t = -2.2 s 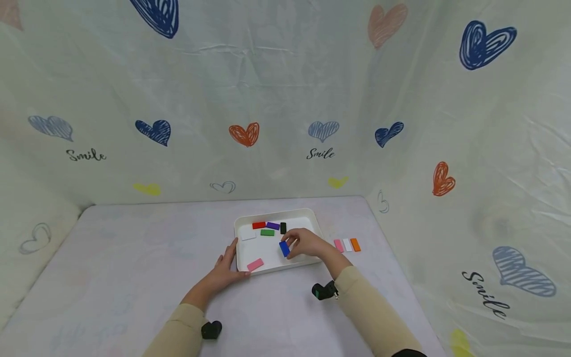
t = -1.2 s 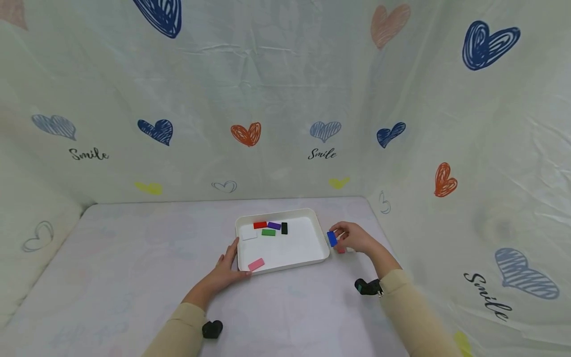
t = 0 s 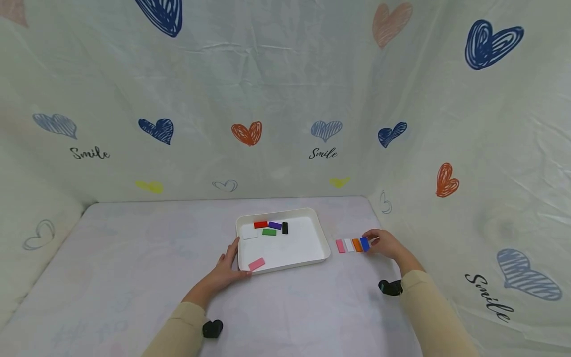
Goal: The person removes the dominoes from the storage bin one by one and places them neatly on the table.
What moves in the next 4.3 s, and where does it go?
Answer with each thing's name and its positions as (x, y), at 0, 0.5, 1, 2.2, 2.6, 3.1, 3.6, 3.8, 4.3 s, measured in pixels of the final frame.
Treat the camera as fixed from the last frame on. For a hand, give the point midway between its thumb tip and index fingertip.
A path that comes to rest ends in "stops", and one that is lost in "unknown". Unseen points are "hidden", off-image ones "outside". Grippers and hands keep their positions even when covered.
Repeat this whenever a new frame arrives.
right hand: (363, 247) (365, 247) (365, 248) (364, 244) (350, 231) (320, 227) (292, 230) (285, 231) (283, 230)

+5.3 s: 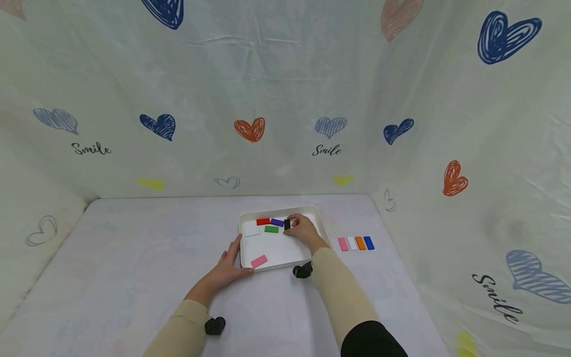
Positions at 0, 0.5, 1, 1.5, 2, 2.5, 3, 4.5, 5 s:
black domino: (287, 225) (287, 228) (288, 228) (293, 230) (315, 233) (337, 236) (354, 239) (377, 243) (381, 245)
right hand: (282, 227) (282, 231) (283, 232) (290, 234) (312, 237) (335, 239) (351, 243) (377, 247) (381, 249)

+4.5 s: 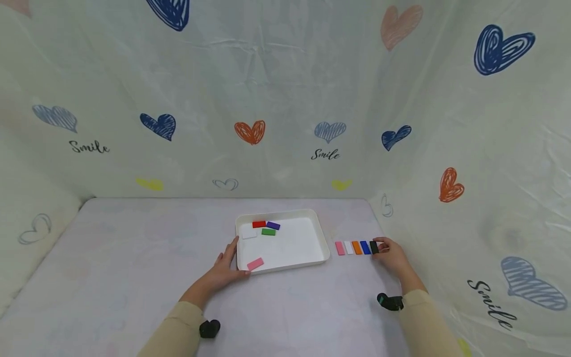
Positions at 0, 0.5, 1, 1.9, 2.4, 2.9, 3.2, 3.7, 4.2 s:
right hand: (373, 251) (377, 252) (376, 252) (374, 251) (374, 250) (373, 245) (360, 238) (338, 236) (311, 236)

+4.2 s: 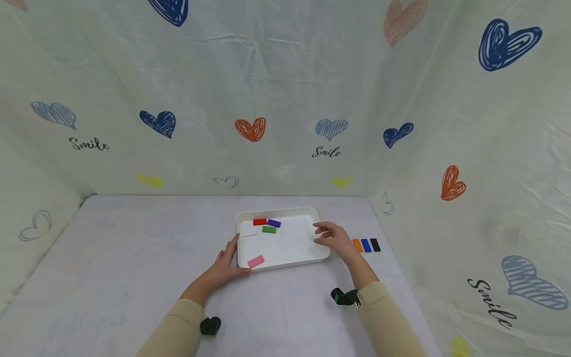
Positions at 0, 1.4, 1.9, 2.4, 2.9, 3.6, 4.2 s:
right hand: (311, 234) (264, 235) (262, 234) (261, 237) (260, 238) (260, 240) (264, 244)

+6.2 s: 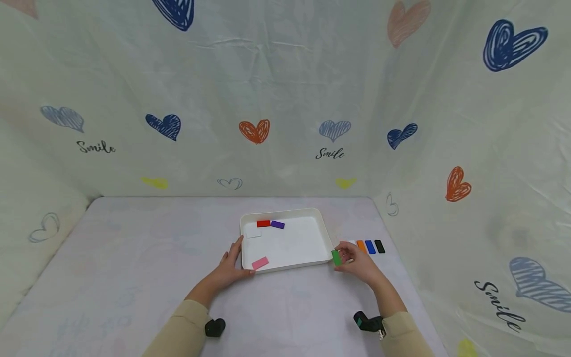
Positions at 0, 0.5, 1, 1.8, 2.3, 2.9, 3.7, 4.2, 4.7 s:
green domino: (336, 258) (347, 262) stops
right hand: (333, 262) (344, 266) (348, 267) (347, 268) (347, 268) (343, 259) (303, 244) (286, 235) (275, 227)

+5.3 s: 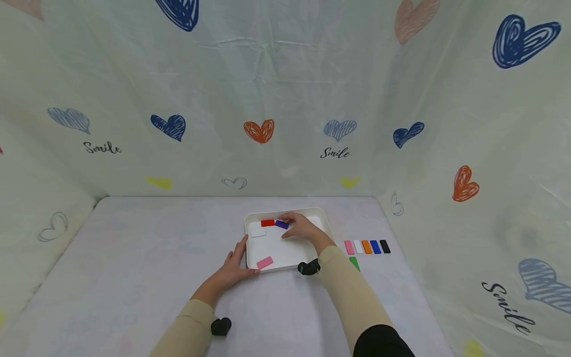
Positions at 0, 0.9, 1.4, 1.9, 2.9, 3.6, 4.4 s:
purple domino: (282, 224) (280, 229) (280, 229) (280, 231) (287, 241) (303, 253) (340, 266)
right hand: (276, 229) (276, 232) (275, 232) (275, 234) (282, 245) (299, 257) (337, 269)

